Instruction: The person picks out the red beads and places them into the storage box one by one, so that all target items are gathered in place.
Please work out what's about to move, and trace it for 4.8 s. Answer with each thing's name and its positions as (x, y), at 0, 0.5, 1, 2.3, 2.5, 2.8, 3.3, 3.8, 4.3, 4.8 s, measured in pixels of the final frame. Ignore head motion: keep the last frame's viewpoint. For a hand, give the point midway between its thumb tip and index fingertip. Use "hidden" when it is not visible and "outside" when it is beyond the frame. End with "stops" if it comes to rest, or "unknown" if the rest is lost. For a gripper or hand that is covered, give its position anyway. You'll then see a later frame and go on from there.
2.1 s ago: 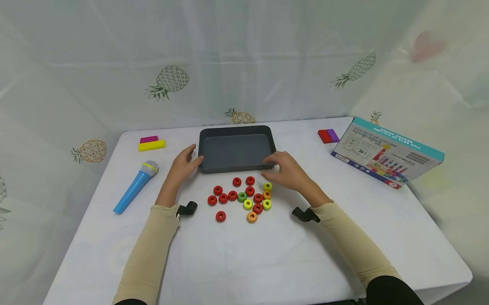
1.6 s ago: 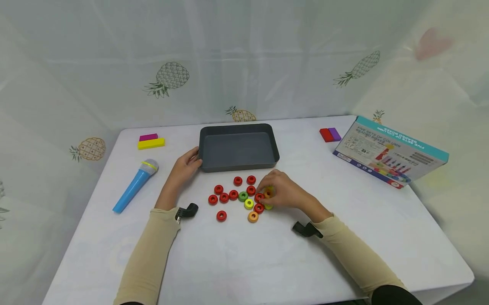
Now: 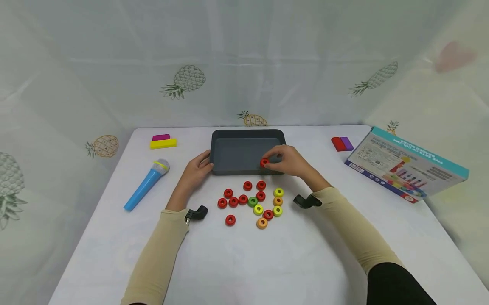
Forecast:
red bead: (261, 186) (261, 186) (261, 186) (261, 186) (261, 185) (261, 185) (263, 181) (264, 160) (262, 150) (262, 153)
right hand: (266, 164) (263, 162) (263, 163) (264, 186) (264, 187) (264, 188) (266, 184) (268, 162) (266, 150) (266, 154)

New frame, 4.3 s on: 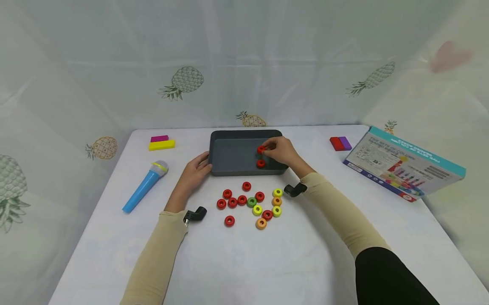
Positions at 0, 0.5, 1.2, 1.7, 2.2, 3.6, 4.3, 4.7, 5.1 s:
red bead: (260, 197) (260, 197) (260, 197) (260, 197) (260, 197) (262, 159) (263, 145) stops
right hand: (264, 150) (264, 154) (265, 153) (263, 173) (262, 197) (265, 162) (265, 145) stops

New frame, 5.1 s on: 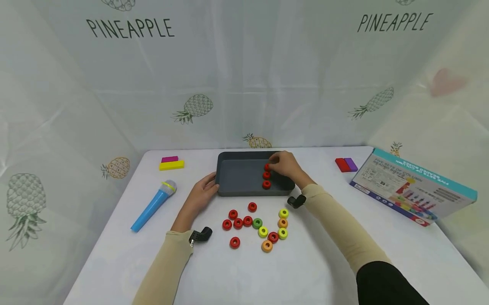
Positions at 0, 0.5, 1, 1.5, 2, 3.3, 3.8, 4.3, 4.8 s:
red bead: (273, 237) (273, 237) (273, 237) (273, 237) (273, 236) (275, 238) (273, 223) (265, 197) (256, 182)
right hand: (270, 164) (264, 178) (263, 204) (268, 234) (270, 241) (272, 241) (271, 224) (265, 196) (256, 179)

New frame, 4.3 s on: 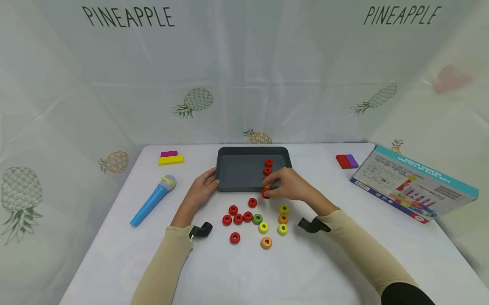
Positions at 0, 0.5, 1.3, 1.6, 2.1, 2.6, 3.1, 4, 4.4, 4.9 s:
red bead: (266, 193) (256, 178) (253, 181) stops
red bead: (252, 202) (252, 202) (252, 202) (252, 202) (252, 202) (252, 202) (252, 202) (252, 201) (252, 194) (252, 178)
right hand: (265, 192) (256, 175) (253, 177) (255, 178) (256, 189) (255, 200) (254, 204) (252, 205) (252, 197) (253, 181)

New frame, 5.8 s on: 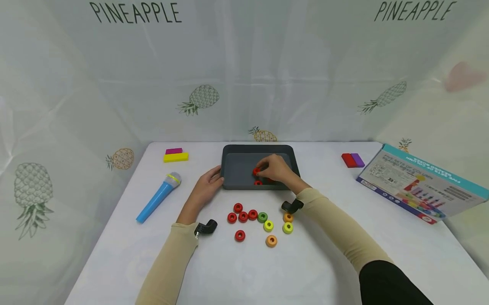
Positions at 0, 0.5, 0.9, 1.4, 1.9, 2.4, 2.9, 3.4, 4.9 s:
red bead: (253, 214) (253, 214) (253, 214) (253, 214) (253, 214) (252, 215) (253, 214) (253, 210) (256, 165)
right hand: (257, 172) (258, 172) (260, 171) (256, 185) (252, 210) (252, 219) (252, 219) (252, 215) (256, 167)

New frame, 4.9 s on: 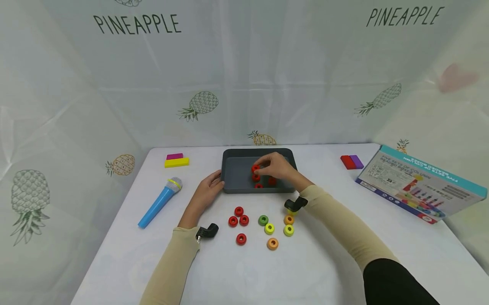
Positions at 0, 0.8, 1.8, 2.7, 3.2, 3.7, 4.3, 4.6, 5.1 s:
right hand: (255, 171) (255, 168) (255, 169) (249, 189) (246, 210) (243, 221) (244, 223) (244, 223) (243, 220)

